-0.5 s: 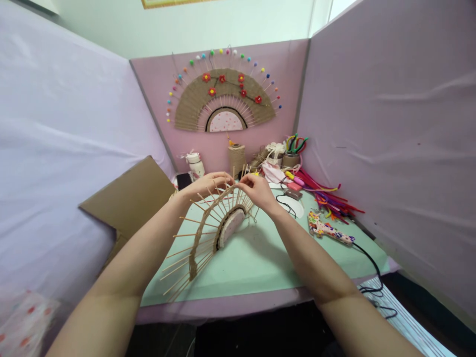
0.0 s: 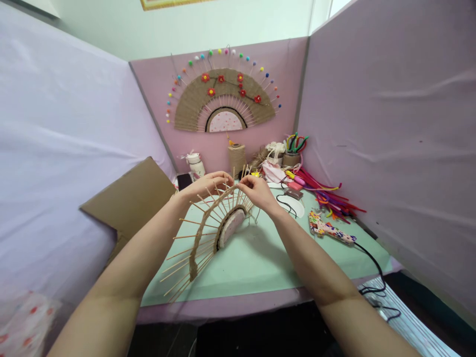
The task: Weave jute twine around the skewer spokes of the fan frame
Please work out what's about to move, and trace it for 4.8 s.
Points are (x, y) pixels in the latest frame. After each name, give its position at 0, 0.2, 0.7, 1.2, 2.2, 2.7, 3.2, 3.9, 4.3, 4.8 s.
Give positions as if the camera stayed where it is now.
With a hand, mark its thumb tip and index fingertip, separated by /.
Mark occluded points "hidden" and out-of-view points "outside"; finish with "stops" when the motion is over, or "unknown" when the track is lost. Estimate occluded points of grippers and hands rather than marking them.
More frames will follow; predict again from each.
semicircular skewer fan frame: (222, 215) (223, 214) (223, 214) (218, 214) (213, 220) (198, 205) (194, 198) (199, 217) (197, 219) (198, 222)
loose strand of jute twine: (239, 184) (239, 184) (237, 184) (232, 184) (194, 156) (216, 150) (246, 134) (190, 185) (189, 191) (172, 192)
left hand: (229, 182)/(232, 183) (227, 183)/(231, 183) (217, 186)/(224, 181) (192, 217)/(201, 194) (197, 206)/(207, 196) (184, 169)/(193, 170) (175, 172)/(186, 171) (186, 192)/(195, 190) (186, 199)/(196, 197) (188, 207)/(197, 204)
right hand: (237, 184)/(240, 188) (236, 184)/(240, 188) (236, 184)/(237, 188) (232, 184)/(234, 189) (196, 151)/(202, 157) (224, 147)/(229, 145) (270, 127)/(272, 126) (190, 183)/(189, 181) (192, 190)/(192, 186) (172, 189)/(175, 194)

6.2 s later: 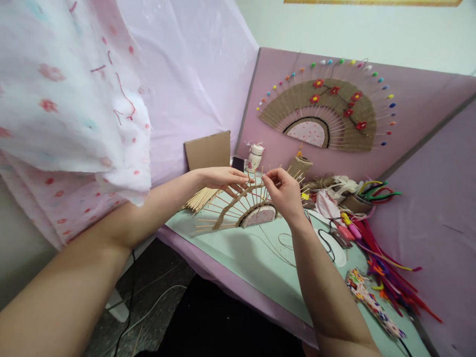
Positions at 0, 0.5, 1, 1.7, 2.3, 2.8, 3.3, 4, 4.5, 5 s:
semicircular skewer fan frame: (252, 202) (251, 202) (252, 200) (266, 191) (281, 183) (297, 184) (302, 186) (315, 185) (323, 187) (307, 184)
loose strand of jute twine: (260, 176) (259, 180) (255, 184) (260, 169) (262, 155) (270, 151) (268, 154) (260, 130) (251, 172) (262, 170)
left hand: (250, 182)/(256, 184) (226, 162)/(246, 181) (233, 171)/(245, 176) (252, 157)/(259, 163) (260, 139)/(269, 148) (268, 143)/(270, 154) (268, 158)/(266, 159) (246, 131)/(242, 131) (242, 176)/(237, 170) (276, 175)/(273, 168)
right hand: (265, 177)/(265, 181) (262, 179)/(263, 183) (261, 184)/(263, 188) (269, 203)/(272, 207) (285, 203)/(283, 202) (295, 205)/(296, 200) (299, 205)/(301, 201) (311, 205)/(312, 203) (316, 205)/(315, 202) (297, 202)/(293, 200)

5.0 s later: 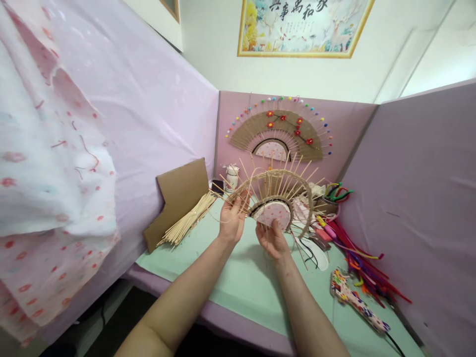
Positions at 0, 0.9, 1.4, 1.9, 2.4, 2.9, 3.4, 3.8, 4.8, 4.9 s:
semicircular skewer fan frame: (274, 198) (236, 184) (226, 191) (223, 243) (242, 264) (241, 264) (241, 264) (240, 264) (238, 261) (238, 261)
loose strand of jute twine: (231, 193) (251, 167) (264, 156) (268, 174) (272, 190) (268, 180) (271, 186) (267, 198) (266, 208) (270, 206)
left hand: (243, 196)/(241, 190) (217, 175)/(218, 172) (221, 123)/(223, 119) (235, 184)/(235, 182) (258, 204)/(258, 199) (257, 203)/(258, 197) (255, 198)/(258, 186) (252, 199)/(256, 192) (254, 205)/(254, 202) (253, 205)/(253, 201)
right hand: (271, 216)/(268, 215) (254, 163)/(256, 154) (262, 153)/(262, 159) unknown

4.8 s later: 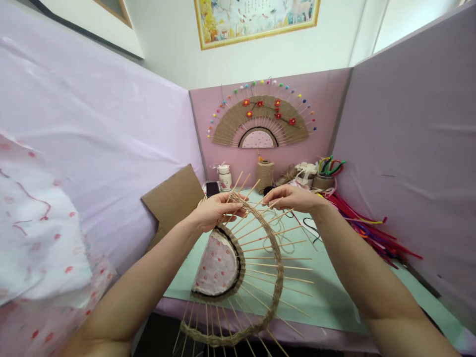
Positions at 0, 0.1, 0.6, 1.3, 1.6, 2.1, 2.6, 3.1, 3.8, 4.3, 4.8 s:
semicircular skewer fan frame: (242, 268) (241, 268) (241, 269) (239, 268) (238, 267) (239, 273) (236, 274) (234, 274) (229, 275) (223, 274) (220, 277)
loose strand of jute twine: (260, 203) (264, 201) (263, 188) (263, 203) (258, 212) (260, 213) (270, 208) (271, 210) (255, 228) (252, 224) (260, 225)
left hand: (246, 205)/(246, 200) (245, 205)/(245, 200) (243, 206)/(243, 200) (237, 206)/(238, 199) (236, 207)/(236, 201) (240, 210)/(250, 204) (237, 209)/(246, 200) (230, 208)/(241, 200) (223, 208)/(233, 198) (215, 208)/(224, 197) (209, 209)/(219, 198)
right hand: (269, 207)/(262, 206) (272, 205)/(267, 204) (267, 187)/(266, 188) (270, 206)/(265, 202) (266, 218)/(256, 216) (269, 220)/(259, 217) (279, 206)/(275, 206) (282, 212)/(278, 213) (260, 239)/(251, 234) (259, 230)/(252, 228) (269, 227)/(260, 226)

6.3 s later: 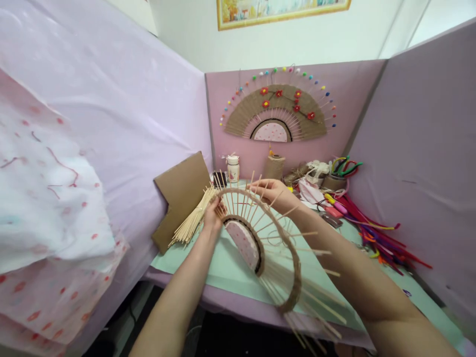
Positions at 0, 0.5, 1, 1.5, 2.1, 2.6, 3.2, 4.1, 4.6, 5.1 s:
semicircular skewer fan frame: (254, 238) (256, 257) (255, 256) (257, 257) (259, 258) (259, 258) (258, 260) (262, 264) stops
loose strand of jute twine: (248, 187) (247, 206) (248, 206) (249, 205) (243, 186) (258, 206) (261, 217) (267, 212) (269, 216) (265, 198)
left hand: (220, 194)/(220, 191) (226, 206)/(229, 199) (222, 203)/(227, 193) (244, 206)/(249, 206) (243, 205)/(247, 208) (238, 206)/(245, 205) (238, 209)/(244, 200) (248, 210)/(257, 212) (257, 214)/(255, 214) (258, 213)/(256, 215)
right hand: (249, 188)/(249, 189) (245, 205)/(247, 209) (247, 207)/(249, 209) (251, 207)/(250, 206) (244, 182)/(244, 187) (263, 207)/(262, 209) (265, 221)/(263, 221) (273, 214)/(271, 214) (273, 217)/(273, 219) (266, 192)/(270, 195)

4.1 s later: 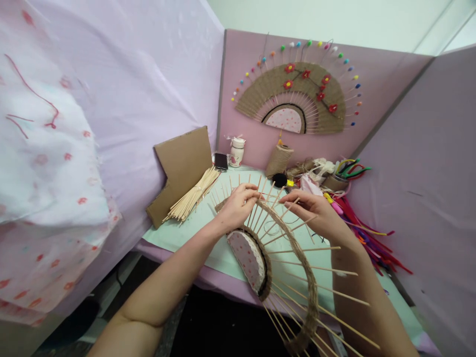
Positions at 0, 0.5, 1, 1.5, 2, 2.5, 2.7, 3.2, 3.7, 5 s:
semicircular skewer fan frame: (263, 253) (263, 253) (264, 253) (265, 253) (268, 256) (259, 218) (259, 216) (260, 217) (261, 217) (265, 219)
loose strand of jute twine: (277, 201) (278, 206) (280, 186) (280, 188) (288, 222) (269, 192) (269, 191) (269, 191) (286, 181) (281, 202)
left hand: (255, 197)/(263, 200) (265, 202)/(261, 202) (266, 201)/(262, 203) (266, 202)/(263, 203) (265, 198)/(263, 203) (249, 166)/(249, 175) (244, 173)/(244, 172) (256, 185)/(264, 184) (262, 187)/(267, 184) (263, 189)/(264, 182)
right hand: (284, 204)/(280, 204) (284, 208)/(281, 210) (283, 180)/(285, 185) (283, 184)/(285, 190) (291, 220)/(291, 225) (270, 192)/(269, 194) (267, 193)/(267, 195) (270, 194)/(269, 195) (289, 180)/(291, 188) (286, 210)/(277, 204)

